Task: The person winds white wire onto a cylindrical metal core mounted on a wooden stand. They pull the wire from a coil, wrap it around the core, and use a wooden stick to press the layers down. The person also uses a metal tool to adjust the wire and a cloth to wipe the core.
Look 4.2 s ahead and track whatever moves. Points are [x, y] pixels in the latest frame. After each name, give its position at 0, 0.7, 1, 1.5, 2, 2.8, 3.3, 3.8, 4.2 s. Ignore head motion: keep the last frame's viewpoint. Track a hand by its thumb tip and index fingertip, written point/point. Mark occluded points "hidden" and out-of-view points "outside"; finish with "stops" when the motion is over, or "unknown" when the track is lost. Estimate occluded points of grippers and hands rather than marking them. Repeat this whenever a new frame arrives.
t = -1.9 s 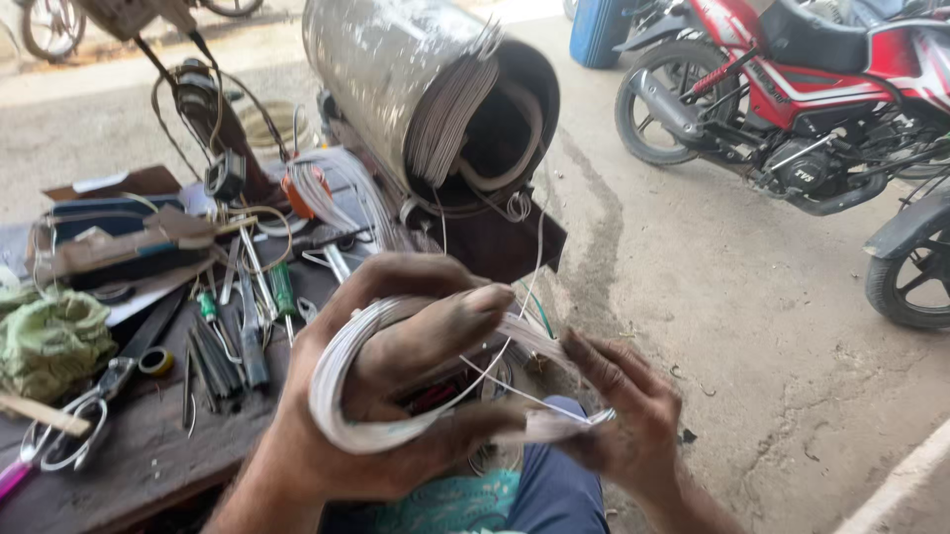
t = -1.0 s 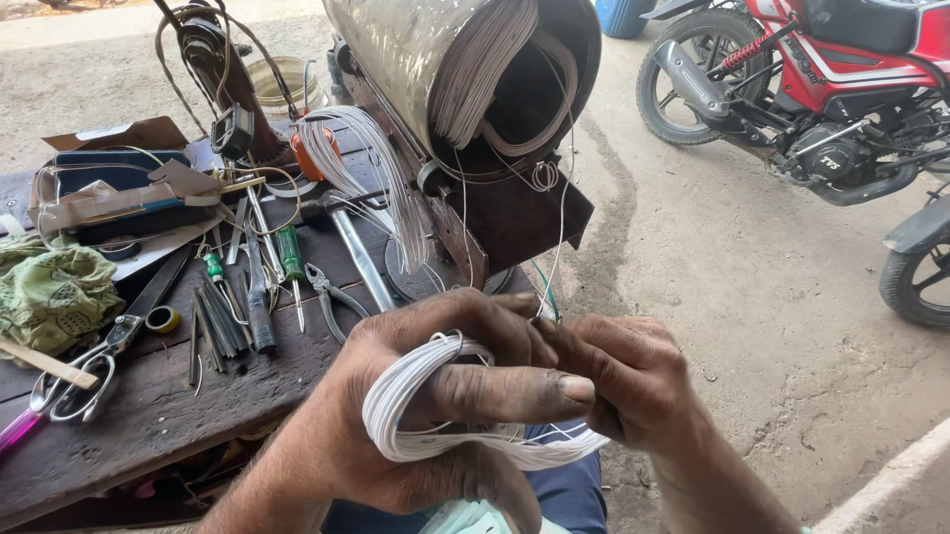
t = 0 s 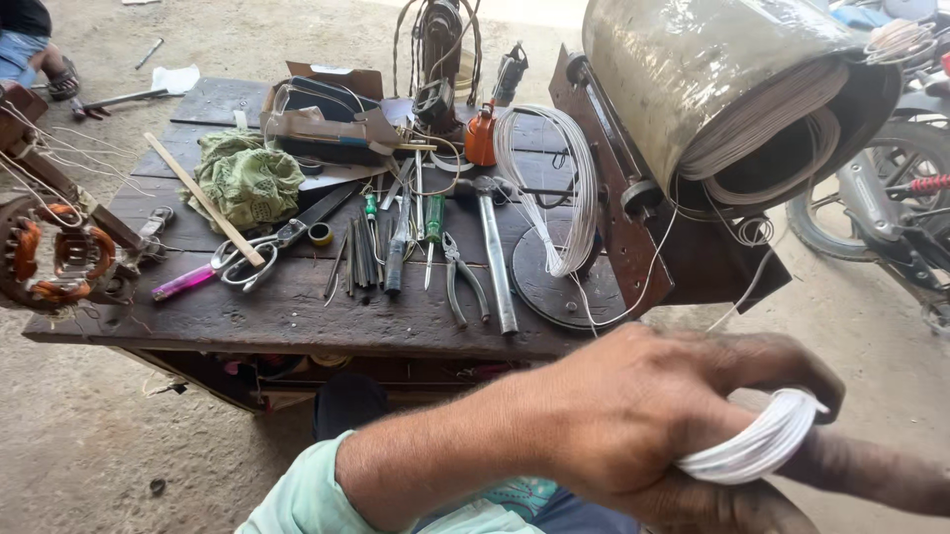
white wire coil: [757, 439] [701, 400] [924, 448] [841, 412] [848, 416] [844, 437] [845, 447] [820, 441] [768, 393]
cylindrical metal motor stator: [735, 89] [735, 89] [735, 89] [719, 87] [682, 76] [681, 76] [695, 66] [707, 71] [721, 95]
brown swivel stand: [675, 252] [675, 252] [676, 243] [652, 261] [654, 276] [654, 276] [654, 276] [622, 252] [642, 255]
left hand: [728, 499]/[796, 445] [628, 230]/[741, 320] [713, 330]/[718, 279] [640, 274]/[624, 265] [652, 153]/[646, 160] [688, 122]/[683, 132] [702, 115]/[668, 113] [626, 93]/outside [755, 50]/[798, 9]
right hand: [624, 442]/[653, 419] [749, 420]/[775, 414] outside [942, 318]/[909, 312] outside/[933, 355] outside/[921, 380] outside/[938, 393] [931, 430]/[895, 390] [875, 362]/[848, 334]

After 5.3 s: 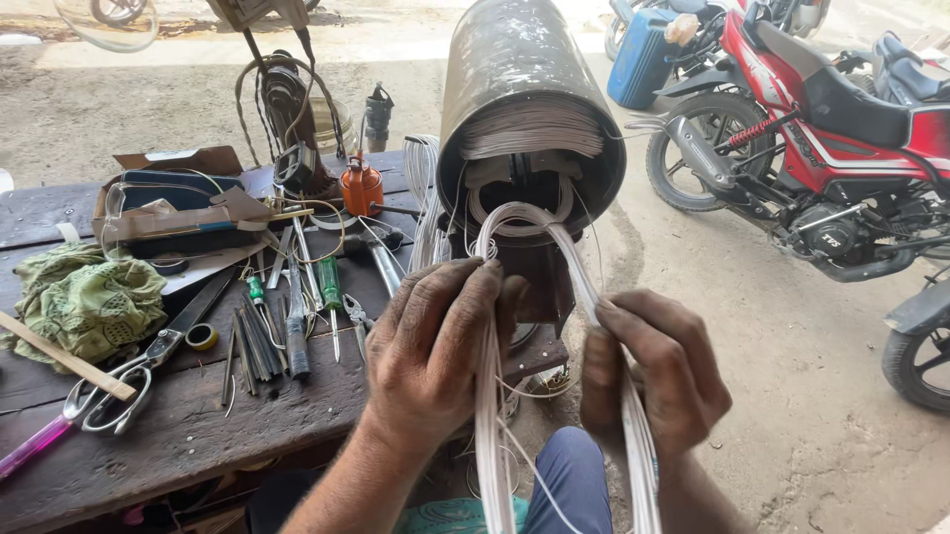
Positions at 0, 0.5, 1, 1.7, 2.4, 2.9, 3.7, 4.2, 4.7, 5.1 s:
white wire coil: [557, 371] [548, 369] [566, 369] [525, 374] [538, 356] [514, 347] [498, 347] [516, 342] [543, 335] [546, 331]
left hand: [522, 294]/[497, 263] [505, 287]/[491, 254] [451, 365]/[474, 277] [453, 282]/[441, 251] [472, 258]/[468, 215] [467, 227]/[467, 192] [451, 236]/[452, 196] [456, 234]/[446, 209] [469, 222]/[457, 204] [469, 216]/[457, 204]
right hand: [598, 316]/[607, 310] [575, 266]/[597, 254] [599, 245]/[611, 266] [564, 284]/[588, 273] [589, 234]/[594, 211] [579, 230]/[595, 209] [571, 242]/[586, 213] [577, 218]/[583, 193] [573, 223]/[597, 190] [598, 223]/[612, 206]

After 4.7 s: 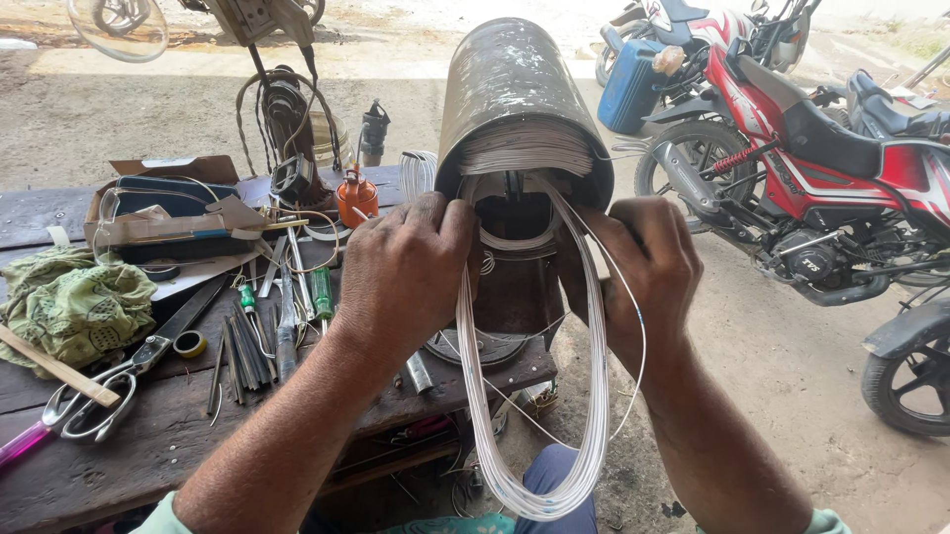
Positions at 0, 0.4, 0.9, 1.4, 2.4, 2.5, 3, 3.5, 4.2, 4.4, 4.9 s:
white wire coil: [531, 349] [535, 344] [531, 355] [532, 345] [527, 342] [530, 325] [528, 317] [515, 283] [517, 287] [518, 285] [519, 276]
left hand: [462, 237]/[451, 218] [462, 231]/[451, 219] [459, 251]/[463, 224] [454, 226]/[451, 214] [462, 234]/[450, 237] [457, 220]/[445, 230] [448, 247]/[446, 246] [453, 268]/[468, 231] [448, 282]/[451, 227] [469, 292]/[475, 235] [469, 249]/[478, 240]
right hand: [563, 240]/[586, 209] [587, 241]/[600, 225] [592, 241]/[591, 223] [568, 231]/[591, 215] [566, 239]/[557, 213] [563, 226]/[554, 199] [555, 245]/[568, 241] [556, 254]/[567, 246] [543, 245]/[563, 241] [544, 259]/[561, 241] [563, 242]/[572, 231]

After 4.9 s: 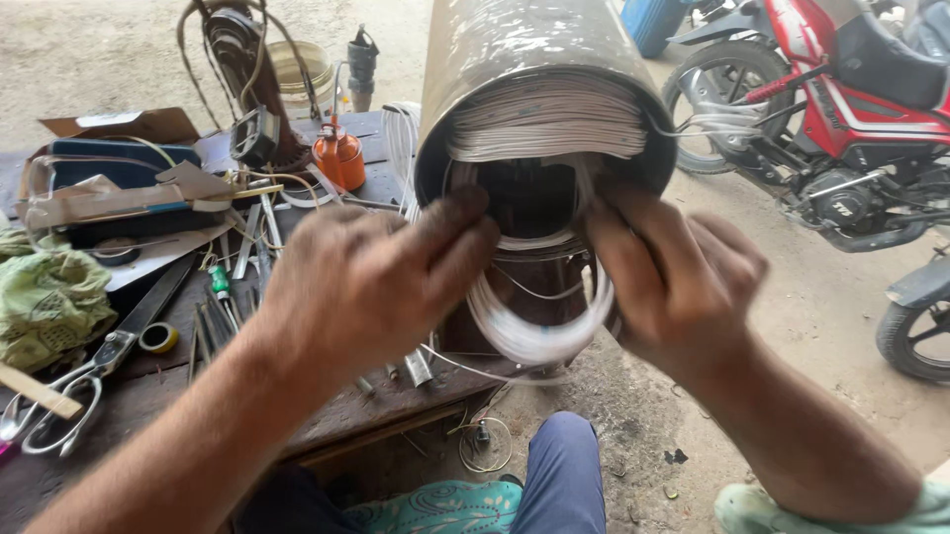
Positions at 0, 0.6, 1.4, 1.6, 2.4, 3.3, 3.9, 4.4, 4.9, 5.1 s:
white wire coil: [534, 274] [530, 258] [525, 224] [530, 227] [525, 241] [513, 222] [525, 212] stops
cylindrical metal motor stator: [540, 107] [540, 107] [540, 107] [540, 107] [540, 107] [540, 107] [540, 107] [561, 73] [513, 69] [489, 106]
brown swivel stand: [527, 294] [527, 294] [527, 294] [527, 294] [527, 294] [527, 294] [500, 297] [560, 240] [428, 238] [454, 265]
left hand: [469, 243]/[481, 229] [465, 323]/[506, 278] [463, 264]/[479, 184] [462, 258]/[509, 172] [479, 241]/[503, 187] [455, 252]/[481, 200] [449, 249]/[425, 238] [331, 330]/[282, 264] [433, 345]/[391, 296] [510, 393]/[501, 346]
right hand: [595, 233]/[609, 220] [582, 311]/[563, 283] [593, 286]/[589, 222] [575, 267]/[556, 208] [561, 260]/[557, 227] [553, 262]/[551, 188] [537, 278]/[614, 250] [670, 218]/[721, 208] [809, 244]/[830, 252] [672, 263]/[689, 256]

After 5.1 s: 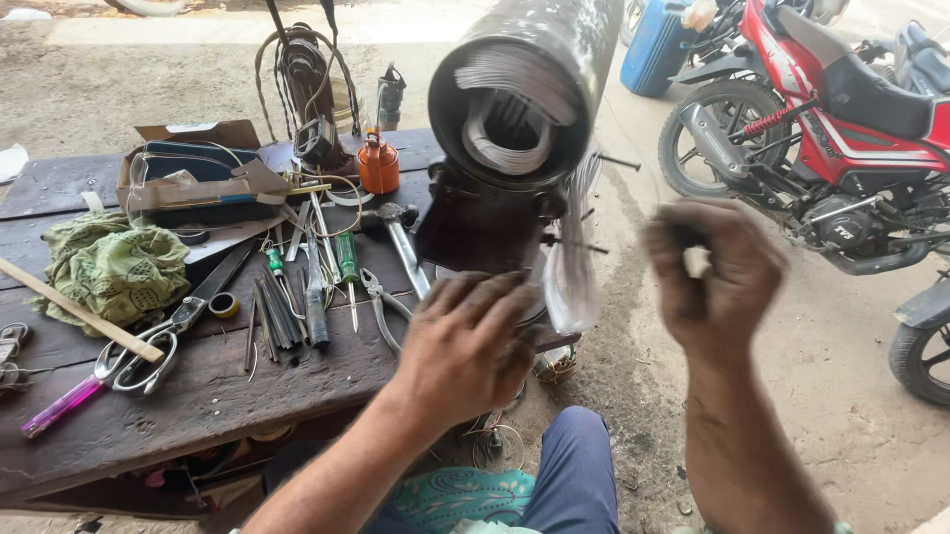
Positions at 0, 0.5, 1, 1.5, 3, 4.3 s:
white wire coil: [506, 151] [514, 157] [526, 178] [523, 183] [574, 175] [556, 188]
cylindrical metal motor stator: [520, 82] [534, 77] [544, 74] [542, 69] [574, 90] [543, 86]
brown swivel stand: [482, 230] [516, 247] [516, 247] [516, 247] [558, 246] [546, 248]
flat wooden stick: [77, 311] [77, 311] [77, 311] [77, 311] [77, 311] [50, 304]
left hand: [527, 329]/[521, 288] [507, 110]/[415, 21] [497, 139]/[457, 49] [500, 146]/[453, 53] [523, 126]/[496, 58] [165, 304]/[120, 285]
right hand: [658, 222]/[671, 216] [513, 190]/[533, 143] [524, 204]/[536, 175] [536, 207]/[550, 179] [576, 199]/[595, 164] [518, 411]/[513, 395]

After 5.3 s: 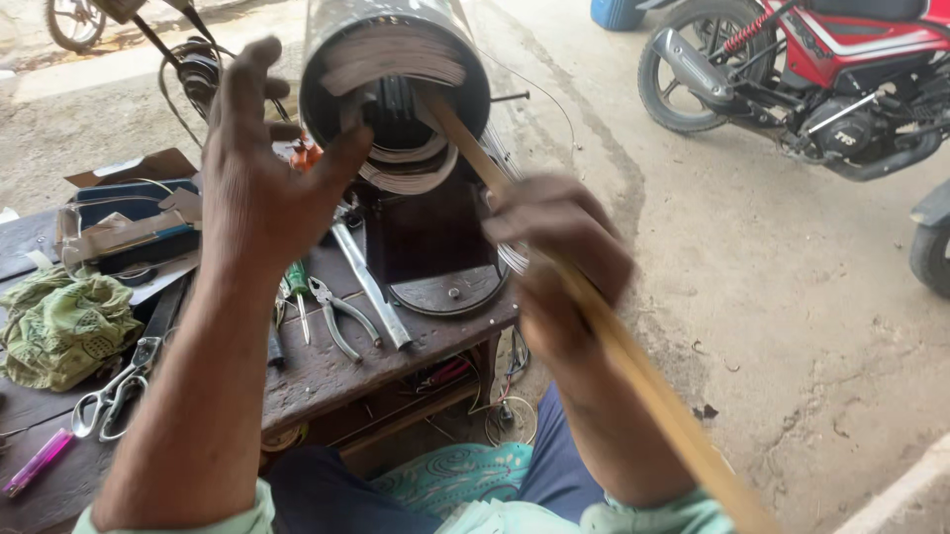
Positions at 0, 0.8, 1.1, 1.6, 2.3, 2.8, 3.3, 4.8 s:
cylindrical metal motor stator: [393, 74] [384, 89] [383, 92] [382, 87] [381, 87] [376, 88] [423, 50] [438, 68]
brown swivel stand: [427, 234] [427, 234] [427, 234] [427, 234] [427, 234] [427, 234] [446, 225] [419, 232]
flat wooden stick: [594, 311] [632, 258] [562, 261] [617, 277] [577, 295] [634, 283] [560, 305] [378, 387]
left hand: [355, 147]/[265, 56] [343, 104]/[305, 46] [350, 109]/[297, 33] [334, 126]/[296, 40] [340, 117]/[290, 31] [339, 123]/[287, 43] [390, 96]/[320, 12] [265, 281]/[249, 257]
right hand: [551, 288]/[521, 243] [568, 158]/[509, 146] [595, 317]/[548, 285] [533, 191]/[500, 169] [576, 386]/[526, 342] [613, 305]/[564, 273] [633, 372]/[583, 300] [420, 527]/[422, 507]

